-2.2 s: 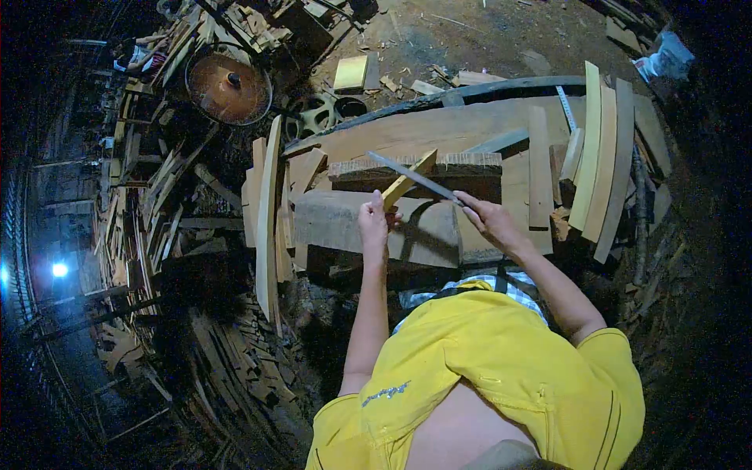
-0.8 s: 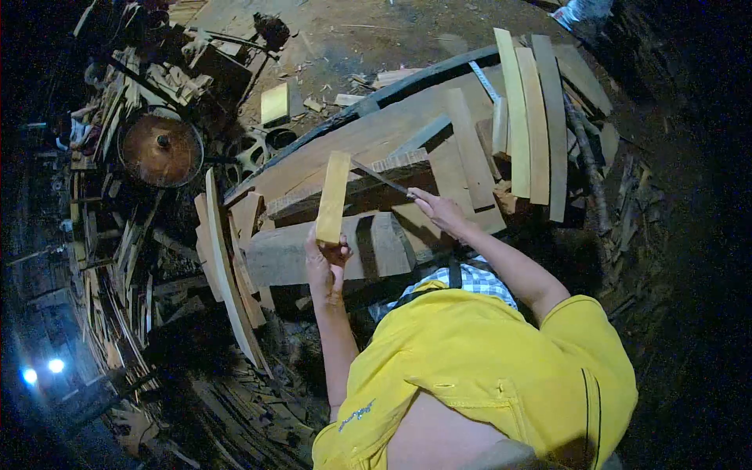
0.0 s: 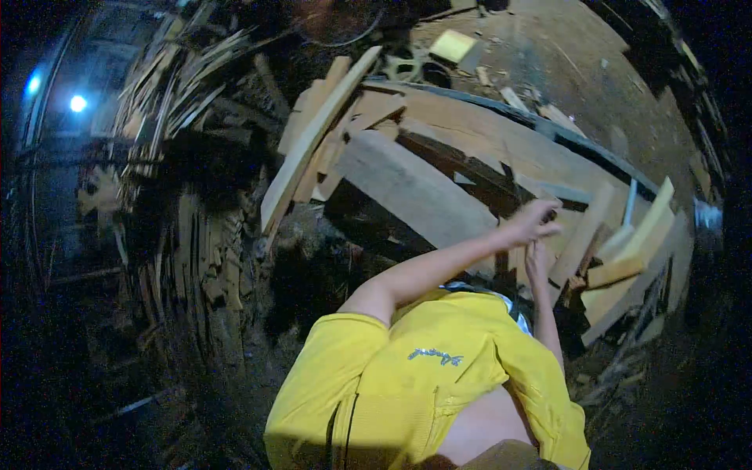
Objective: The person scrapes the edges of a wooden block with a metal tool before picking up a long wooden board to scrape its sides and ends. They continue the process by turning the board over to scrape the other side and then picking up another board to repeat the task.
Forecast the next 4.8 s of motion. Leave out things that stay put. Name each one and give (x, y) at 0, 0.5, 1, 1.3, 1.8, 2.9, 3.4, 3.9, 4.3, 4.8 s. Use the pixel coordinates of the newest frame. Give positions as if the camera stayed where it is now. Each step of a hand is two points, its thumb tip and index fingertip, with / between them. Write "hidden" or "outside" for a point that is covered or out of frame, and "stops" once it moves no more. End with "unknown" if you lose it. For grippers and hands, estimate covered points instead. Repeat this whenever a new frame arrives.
long metal scraper blade: (521, 200) (517, 192) (517, 184) (518, 186) (522, 186) (510, 185) (517, 201) (501, 192) (500, 189) (526, 198)
short pale wooden block: (376, 114) (376, 114) (388, 106) (383, 92) (471, 143) (484, 155) (484, 169) (496, 169) stops
left hand: (554, 232)/(551, 205) (349, 150)/(339, 146) (393, 113)/(389, 96) (387, 104)/(377, 87) (484, 143)/(453, 125) (457, 149)/(453, 151) (467, 168)/(455, 153) (479, 165)/(460, 148) (477, 164)/(462, 157) (476, 175)/(471, 168)
right hand: (537, 243)/(534, 230) (532, 233)/(533, 218) (530, 233)/(532, 220) (531, 233)/(533, 220) (533, 235)/(535, 221) (518, 222)/(515, 210) (529, 233)/(526, 222) (521, 238)/(515, 222) (520, 234)/(516, 219) (532, 233)/(529, 221)

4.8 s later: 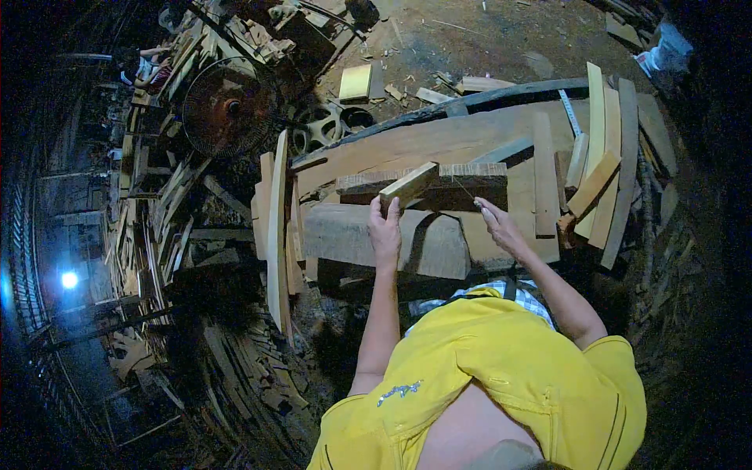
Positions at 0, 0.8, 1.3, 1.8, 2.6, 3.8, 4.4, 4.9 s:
long metal scraper blade: (461, 186) (465, 185) (436, 202) (463, 185) hidden hidden hidden hidden
short pale wooden block: (409, 184) (418, 187) (417, 187) (419, 187) (589, 170) (586, 176) stops
left hand: (398, 199)/(393, 196) (403, 207)/(399, 195) (414, 210)/(389, 191) (409, 209)/(389, 193) (554, 172)/(537, 156) (284, 279)/(261, 283) (280, 249)/(259, 240) (265, 234)/(246, 224)
right hand: (483, 211)/(478, 202) (488, 208)/(484, 198) (481, 229)/(472, 215) (486, 212)/(481, 202) (478, 224)/(471, 211) (477, 215)/(478, 201) (458, 222)/(464, 210) (485, 216)/(490, 204)

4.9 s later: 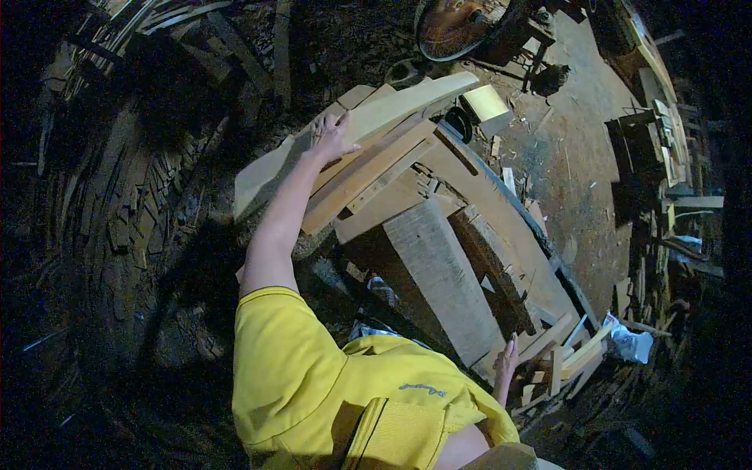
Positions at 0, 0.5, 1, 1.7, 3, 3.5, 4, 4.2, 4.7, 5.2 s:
long metal scraper blade: hidden hidden hidden hidden (519, 320) (482, 359) (504, 341) (552, 309) (491, 348) (505, 330)
long curved pale board: (350, 127) (376, 111) (382, 109) (380, 102) stops
long thin brown board: (347, 192) (347, 192) (347, 192) (331, 192) (378, 204) (464, 296) (460, 293) (452, 296) (442, 306) (445, 302)
left hand: (357, 149)/(349, 111) (390, 127)/(383, 93) (392, 129)/(383, 94) (265, 228)/(254, 224) (297, 321)/(295, 324) (437, 361)/(433, 353) (426, 360)/(422, 354) (417, 366)/(413, 359) (419, 373)/(415, 366) (417, 379)/(408, 372)
right hand: (510, 344)/(514, 336) (512, 340)/(518, 333) (508, 342)/(512, 335) (510, 341)/(513, 334) (515, 345)/(520, 334) (493, 392)/(498, 381) (522, 368)/(527, 356) (549, 338)/(554, 329) (505, 374)/(510, 364) (528, 353)/(532, 342)

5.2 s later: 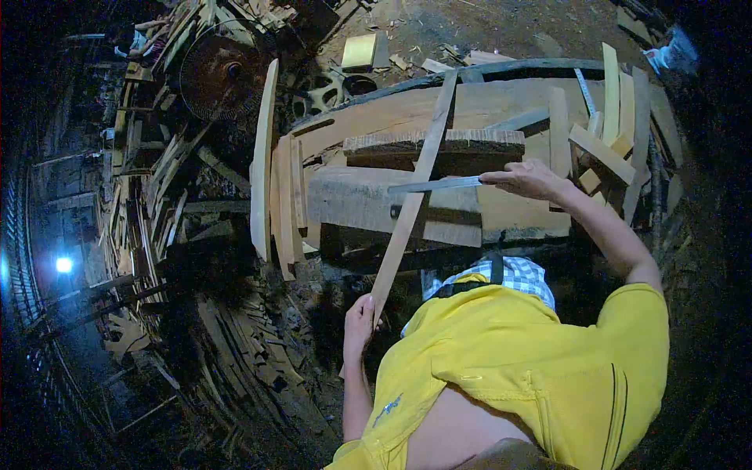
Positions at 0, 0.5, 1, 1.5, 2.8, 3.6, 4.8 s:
long metal scraper blade: (439, 184) (448, 122) (444, 172) (486, 86) (487, 90) (487, 52) (399, 216)
long thin brown board: (409, 214) (411, 221) (413, 221) (415, 219) (315, 185) (309, 215) (408, 198)
left hand: (372, 298)/(377, 297) (385, 314)/(379, 299) (383, 311)/(396, 309) (384, 312)/(396, 315) (336, 319)/(344, 325) (316, 216)/(312, 212) (386, 263)/(381, 265)
right hand: (505, 175)/(489, 163) (508, 153)/(494, 139) (507, 199)/(488, 190) (523, 113)/(515, 101) (502, 121)/(502, 107) (495, 138)/(500, 115) (466, 206)/(454, 194)

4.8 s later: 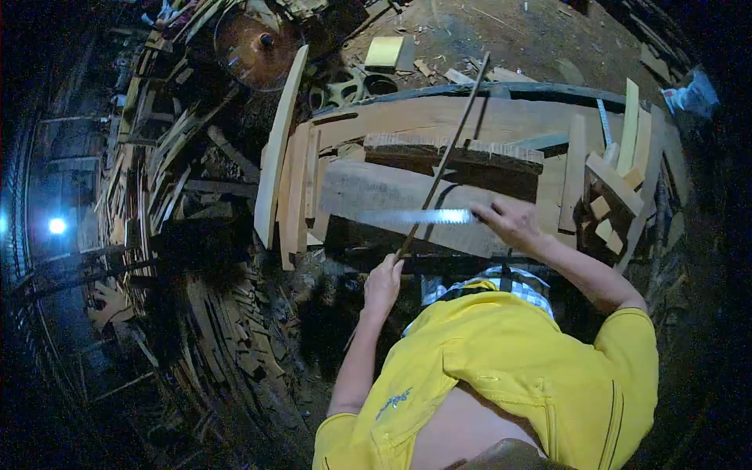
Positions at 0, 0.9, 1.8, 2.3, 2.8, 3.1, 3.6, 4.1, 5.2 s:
long metal scraper blade: (421, 216) (516, 117) (451, 166) (562, 93) (456, 179) (562, 113) (477, 175) (484, 184) (427, 166)
long thin brown board: (429, 200) (447, 204) (441, 207) (456, 197) (438, 192) (476, 157) (630, 180) (648, 212) (650, 194)
left hand: (400, 263)/(393, 264) (406, 281)/(401, 274) (412, 288)/(415, 274) (405, 309)/(417, 292) (395, 297)/(422, 289) (406, 287)/(427, 288) (652, 160)/(644, 176) (653, 239)/(645, 235) (318, 210)/(309, 214)
right hand: (488, 215)/(478, 202) (547, 151)/(545, 139) (523, 182)/(519, 165) (570, 120)/(569, 109) (519, 190)/(512, 175) (562, 132)/(562, 123) (506, 226)/(503, 221) (523, 257)/(524, 252) (455, 211)/(459, 197)

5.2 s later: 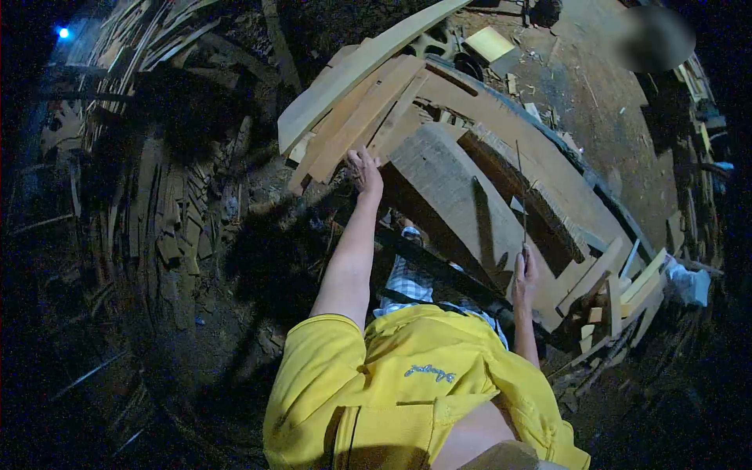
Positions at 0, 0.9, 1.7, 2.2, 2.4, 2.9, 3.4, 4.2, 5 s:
long metal scraper blade: (522, 200) (596, 263) (576, 252) (570, 236) (579, 250) (569, 246) (573, 239) (578, 243) (577, 235)
narrow wooden strip with dark spots: (396, 115) (588, 219) (580, 235) (571, 231) (577, 239) (577, 242) (570, 243) (579, 244) (579, 233)
left hand: (369, 151)/(355, 147) (596, 231)/(576, 213) (577, 244)/(572, 216) (567, 233)/(555, 199) (572, 244)/(568, 218) (566, 249)/(565, 232) (562, 239)/(556, 222) (571, 256)/(569, 232) (573, 238)/(574, 220)
right hand: (521, 257)/(527, 245) (576, 314)/(577, 304) (566, 301)/(574, 284) (564, 280)/(567, 268) (572, 289)/(577, 275) (567, 305)/(574, 289) (566, 282)/(571, 269) (572, 296)/(579, 279) (572, 277)/(574, 262)

